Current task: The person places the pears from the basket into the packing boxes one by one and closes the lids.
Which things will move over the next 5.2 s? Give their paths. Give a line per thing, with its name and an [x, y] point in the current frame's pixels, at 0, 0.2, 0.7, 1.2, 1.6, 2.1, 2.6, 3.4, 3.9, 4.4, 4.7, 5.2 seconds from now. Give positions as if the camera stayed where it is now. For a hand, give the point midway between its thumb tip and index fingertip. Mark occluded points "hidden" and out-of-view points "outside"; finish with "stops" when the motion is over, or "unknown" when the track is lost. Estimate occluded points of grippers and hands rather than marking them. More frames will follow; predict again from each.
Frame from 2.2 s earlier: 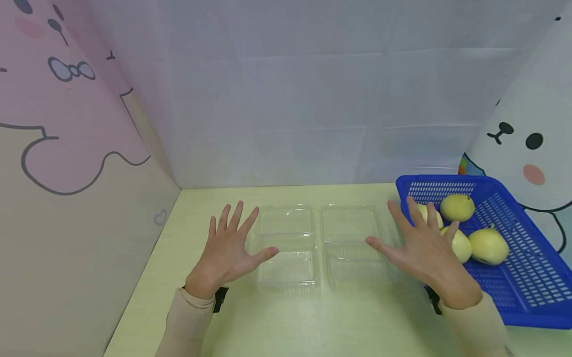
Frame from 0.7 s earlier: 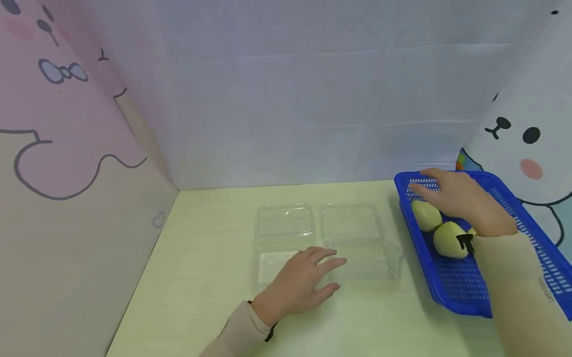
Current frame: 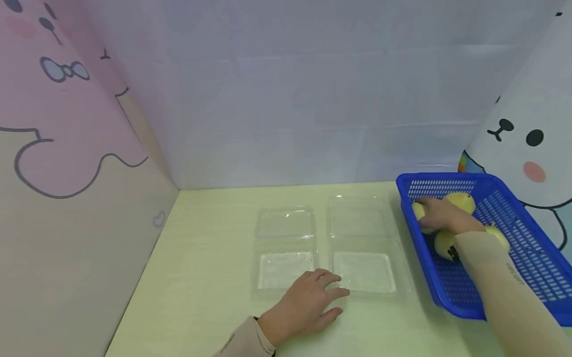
yellow pear: [425, 215] [424, 215] [423, 215] [424, 213] [423, 191] [380, 206] [357, 239] [345, 258] [345, 259] [344, 260] stops
right hand: [417, 213] [417, 212] [418, 212] [419, 210] [415, 189] [371, 207] [349, 239] [338, 256] [336, 258] [335, 260] [334, 258] [343, 226]

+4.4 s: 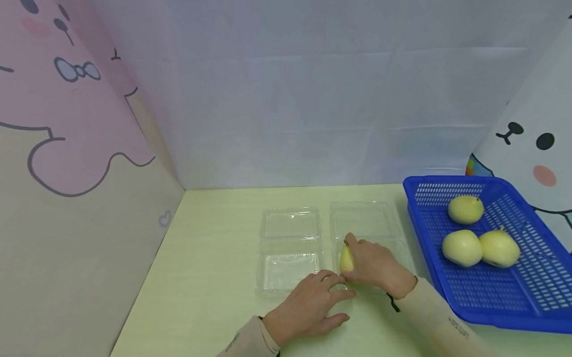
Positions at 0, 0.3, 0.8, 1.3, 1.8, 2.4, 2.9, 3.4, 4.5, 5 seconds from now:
yellow pear: [466, 209] [466, 209] [466, 209] [466, 209] [464, 209] [462, 209] [462, 208] hidden [436, 181] [391, 223]
right hand: [341, 262] [341, 261] [350, 228] [381, 206] [428, 198] [458, 204] [459, 206] unknown

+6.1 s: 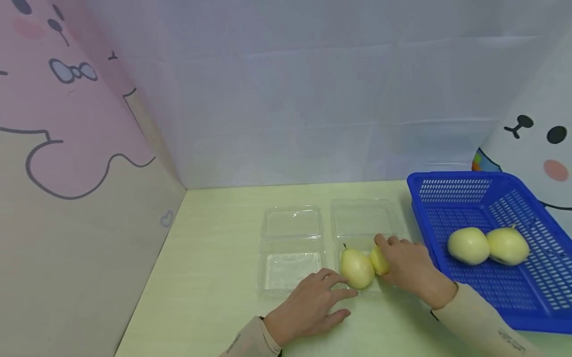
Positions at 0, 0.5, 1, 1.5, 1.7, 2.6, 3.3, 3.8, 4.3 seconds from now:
clear plastic clamshell box: [369, 246] [369, 246] [369, 246] [369, 246] [369, 246] [369, 246] [366, 250] [366, 249] [366, 261]
right hand: [378, 260] [375, 260] [371, 263] [367, 258] [366, 246] [349, 202] [349, 202] [351, 189] [363, 223]

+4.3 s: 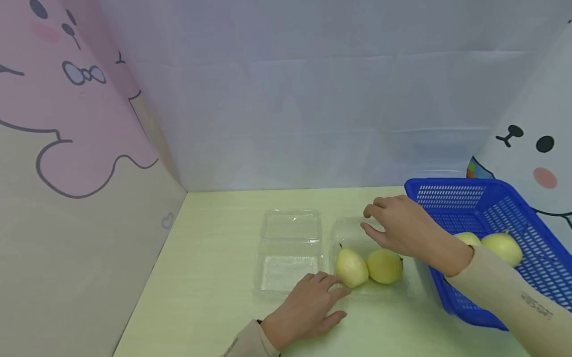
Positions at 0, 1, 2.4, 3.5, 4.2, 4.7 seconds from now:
clear plastic clamshell box: [368, 257] [371, 267] stops
left hand: [346, 303] [344, 305] [339, 294] [316, 272] [286, 267] [287, 296]
right hand: [363, 224] [379, 284] [384, 292] [382, 277] [395, 239] [424, 217]

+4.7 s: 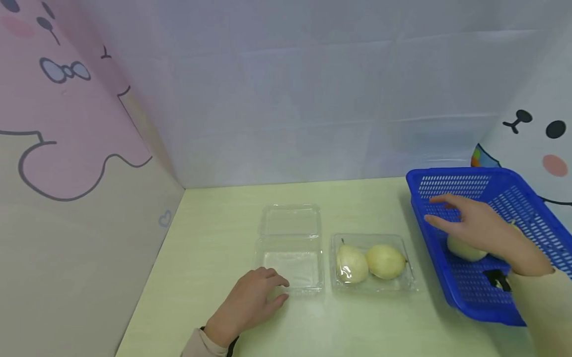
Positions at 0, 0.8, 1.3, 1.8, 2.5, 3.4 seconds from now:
yellow pear: [466, 245] [467, 249] [468, 246] [433, 233] [371, 210] [303, 261]
right hand: [426, 210] [447, 231] [453, 241] unknown

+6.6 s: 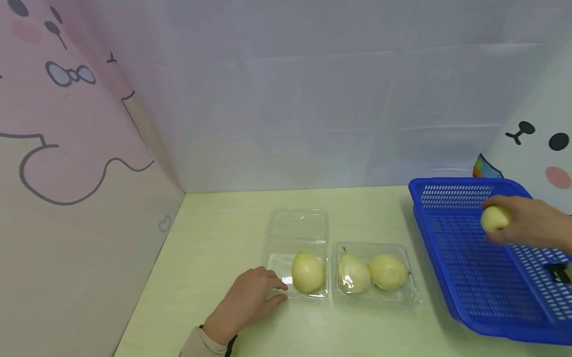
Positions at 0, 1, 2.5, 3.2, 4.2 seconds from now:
yellow pear: hidden [309, 245] [275, 269] stops
left hand: [286, 297] [281, 299] [273, 297] stops

